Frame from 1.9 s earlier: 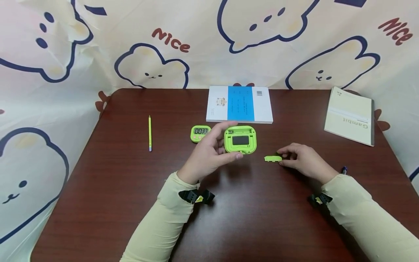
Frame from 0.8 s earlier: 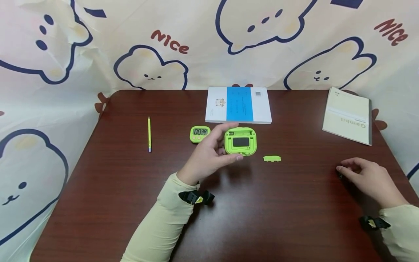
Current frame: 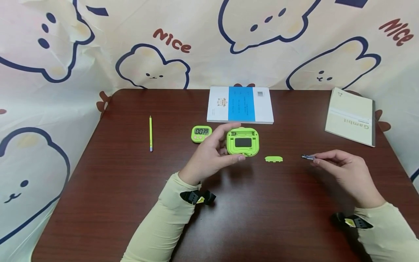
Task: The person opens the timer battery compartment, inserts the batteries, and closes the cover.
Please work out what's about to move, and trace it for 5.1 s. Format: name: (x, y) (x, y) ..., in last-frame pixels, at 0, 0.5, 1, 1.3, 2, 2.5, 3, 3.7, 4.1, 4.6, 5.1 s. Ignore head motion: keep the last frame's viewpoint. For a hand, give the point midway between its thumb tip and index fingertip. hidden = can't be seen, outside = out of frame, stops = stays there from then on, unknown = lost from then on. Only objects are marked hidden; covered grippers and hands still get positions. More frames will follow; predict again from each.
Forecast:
green digital timer: (243, 142) (246, 144) (248, 146) (247, 146) (248, 151) (250, 148) (249, 148) (249, 149) (254, 154) stops
green battery cover: (274, 159) (274, 159) (274, 159) (274, 159) (274, 159) (274, 159) (271, 158) (268, 136) (265, 134) (254, 142) (253, 144)
small dark battery: (309, 157) (276, 147) (257, 138) (251, 138) (249, 141) (252, 140) (251, 139) (251, 139) (255, 144) (255, 148) hidden
left hand: (239, 141) (242, 144) (244, 146) (243, 146) (245, 151) (246, 148) (245, 148) (246, 148) (249, 152) (250, 157) (250, 153)
right hand: (310, 159) (279, 149) (262, 138) (262, 134) (253, 142) (260, 140) (271, 155) (270, 138) (271, 133) (259, 141) (258, 143)

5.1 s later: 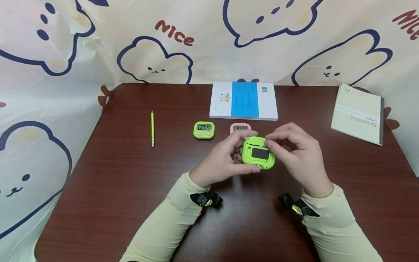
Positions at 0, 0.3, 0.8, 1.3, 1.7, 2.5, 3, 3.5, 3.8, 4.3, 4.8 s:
green digital timer: (259, 153) (258, 152) (254, 145) (255, 148) (255, 147) (259, 143) (258, 142) (252, 141) (253, 141) (256, 137) (257, 135)
left hand: (254, 151) (254, 151) (247, 145) (249, 150) (249, 149) (247, 147) (245, 144) (238, 137) (239, 134) (244, 138) (244, 138)
right hand: (262, 140) (262, 140) (253, 147) (254, 152) (254, 150) (259, 143) (256, 142) (255, 143) (255, 143) (259, 139) (261, 137)

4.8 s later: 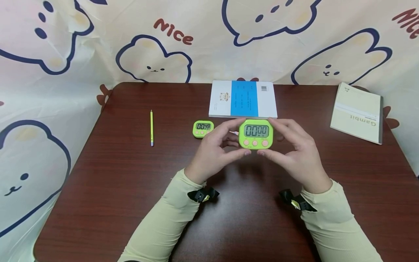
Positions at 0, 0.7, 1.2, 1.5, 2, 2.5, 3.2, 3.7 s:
green digital timer: (256, 135) (255, 135) (255, 136) (253, 138) (253, 138) (255, 137) (275, 133) (282, 128)
left hand: (244, 137) (244, 137) (244, 138) (241, 136) (240, 136) (245, 138) (265, 133) (274, 129)
right hand: (260, 137) (258, 138) (257, 139) (256, 140) (256, 140) (258, 139) (277, 133) (283, 129)

